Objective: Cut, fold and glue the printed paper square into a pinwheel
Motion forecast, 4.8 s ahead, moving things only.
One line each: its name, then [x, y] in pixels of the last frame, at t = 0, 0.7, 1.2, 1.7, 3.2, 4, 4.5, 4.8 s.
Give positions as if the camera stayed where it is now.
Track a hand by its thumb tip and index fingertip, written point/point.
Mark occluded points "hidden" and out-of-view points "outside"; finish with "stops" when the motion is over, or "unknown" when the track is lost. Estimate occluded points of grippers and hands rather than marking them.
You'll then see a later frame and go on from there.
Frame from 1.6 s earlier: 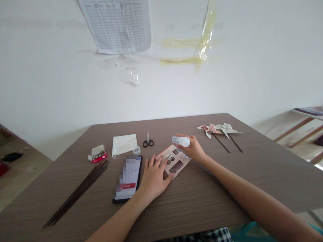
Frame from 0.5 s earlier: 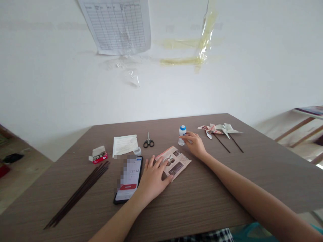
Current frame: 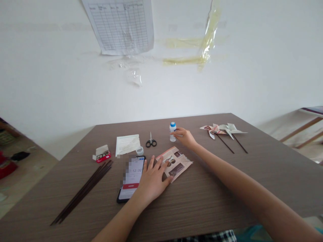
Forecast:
white glue bottle with blue top: [173, 132] [157, 129] stops
left hand: [172, 176]/[170, 162] [167, 176]/[166, 162] [167, 174]/[165, 162] [166, 174]/[164, 161] [165, 170]/[167, 163] stops
right hand: [174, 136]/[169, 135] [162, 134]/[153, 131] [165, 137]/[151, 131] unknown

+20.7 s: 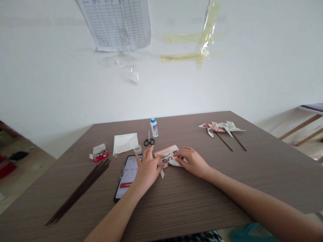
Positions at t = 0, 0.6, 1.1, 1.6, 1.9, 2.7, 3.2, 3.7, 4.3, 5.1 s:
right hand: [176, 158]/[171, 159] [178, 162]/[173, 158] [173, 169]/[173, 162] [173, 166]/[172, 160] [177, 161]/[172, 160] [174, 161]/[174, 164] [174, 159]/[171, 160] [174, 159]/[170, 161] [172, 161]/[170, 161] [172, 161]/[171, 162]

